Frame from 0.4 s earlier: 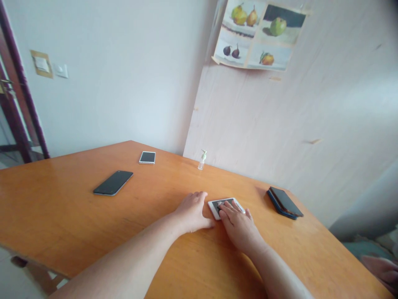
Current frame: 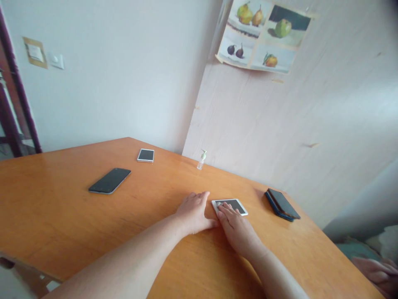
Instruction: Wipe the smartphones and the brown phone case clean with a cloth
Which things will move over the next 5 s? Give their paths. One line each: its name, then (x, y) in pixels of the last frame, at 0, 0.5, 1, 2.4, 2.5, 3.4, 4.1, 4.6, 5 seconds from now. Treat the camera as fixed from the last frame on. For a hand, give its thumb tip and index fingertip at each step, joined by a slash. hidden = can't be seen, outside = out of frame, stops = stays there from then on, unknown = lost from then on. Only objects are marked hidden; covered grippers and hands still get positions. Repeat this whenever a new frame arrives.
small grey cleaning cloth: (221, 207) (228, 205) (229, 207) (218, 202) (227, 201) (229, 201) (218, 209) (217, 216) (230, 211)
right hand: (220, 213)/(216, 208) (228, 210)/(227, 205) (227, 212)/(228, 204) (220, 209)/(216, 203) (225, 207)/(225, 201) (227, 206)/(227, 200) (225, 223)/(217, 211) (228, 231)/(215, 216) (236, 222)/(229, 212)

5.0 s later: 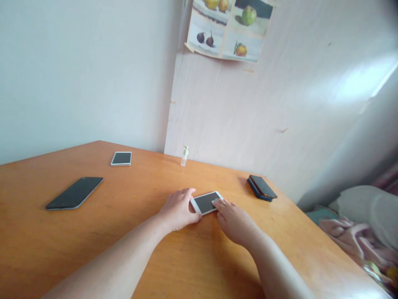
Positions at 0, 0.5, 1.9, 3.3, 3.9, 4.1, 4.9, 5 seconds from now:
small grey cleaning cloth: (215, 203) (210, 200) (201, 198) (204, 197) (194, 202) (214, 195) (197, 203) (208, 199)
right hand: (220, 213)/(214, 204) (211, 208)/(207, 201) (203, 205)/(200, 198) (206, 204)/(203, 197) (200, 208)/(193, 202) (214, 200)/(212, 194) (201, 213)/(195, 203) (208, 208)/(205, 201)

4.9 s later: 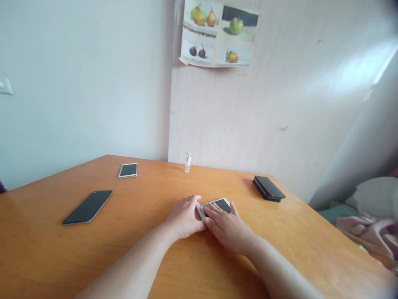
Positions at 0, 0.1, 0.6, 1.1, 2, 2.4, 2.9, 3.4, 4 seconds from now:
small grey cleaning cloth: (203, 208) (214, 204) (216, 207) (218, 208) (207, 213) (207, 212) (202, 209) (199, 208) (210, 202)
right hand: (207, 219)/(202, 209) (215, 213)/(211, 206) (217, 216)/(212, 214) (219, 218)/(215, 217) (210, 219)/(207, 221) (210, 218)/(205, 216) (206, 218)/(198, 213) (204, 216)/(198, 206) (215, 212)/(206, 206)

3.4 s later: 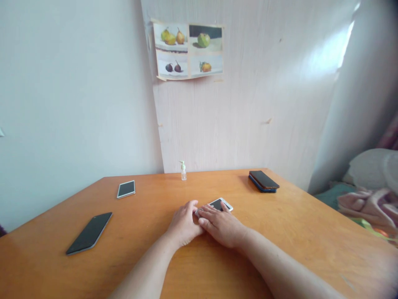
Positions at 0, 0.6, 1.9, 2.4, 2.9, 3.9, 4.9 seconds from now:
white smartphone: (215, 208) (211, 212) (213, 216) (213, 212) (211, 211) (210, 216) (195, 230)
small grey cleaning cloth: (197, 213) (208, 206) (210, 211) (224, 204) (211, 218) (218, 211) (208, 214)
left hand: (204, 225)/(198, 203) (205, 226)/(199, 204) (209, 216)/(211, 219) (206, 226)/(201, 207) (208, 226)/(202, 208) (206, 232)/(199, 211) (192, 252)/(179, 239)
right hand: (202, 220)/(196, 213) (213, 215)/(205, 210) (209, 205)/(211, 209) (228, 205)/(225, 205) (214, 219)/(212, 220) (219, 210)/(219, 213) (208, 214)/(211, 217)

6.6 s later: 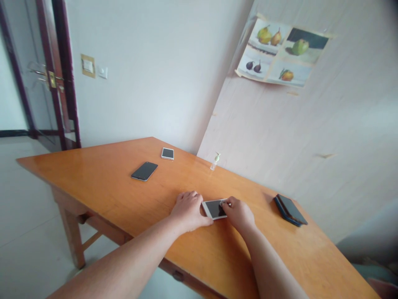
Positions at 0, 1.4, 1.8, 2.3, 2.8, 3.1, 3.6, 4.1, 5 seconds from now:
small grey cleaning cloth: (224, 203) (235, 213) (224, 214) (213, 215) (212, 214) (228, 205) (229, 202) (215, 201) (209, 204)
right hand: (225, 204)/(225, 208) (235, 209)/(237, 214) (227, 213)/(228, 217) (217, 215)/(218, 216) (216, 213)/(216, 214) (232, 206)/(231, 209) (229, 200)/(228, 204) (215, 201)/(213, 204) (212, 205)/(210, 210)

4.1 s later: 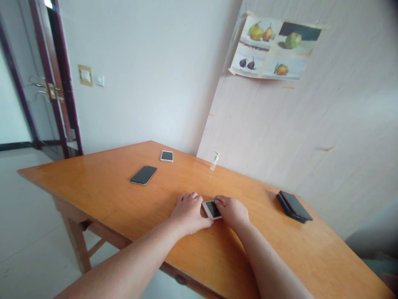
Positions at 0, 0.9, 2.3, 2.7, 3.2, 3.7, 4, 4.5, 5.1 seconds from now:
small grey cleaning cloth: (216, 201) (210, 205) (227, 199) (221, 200) (216, 207) (228, 205) (235, 205) (238, 205) (234, 211)
right hand: (216, 202)/(214, 205) (213, 206)/(211, 210) (228, 199)/(227, 204) (223, 203)/(221, 207) (219, 210)/(217, 214) unknown

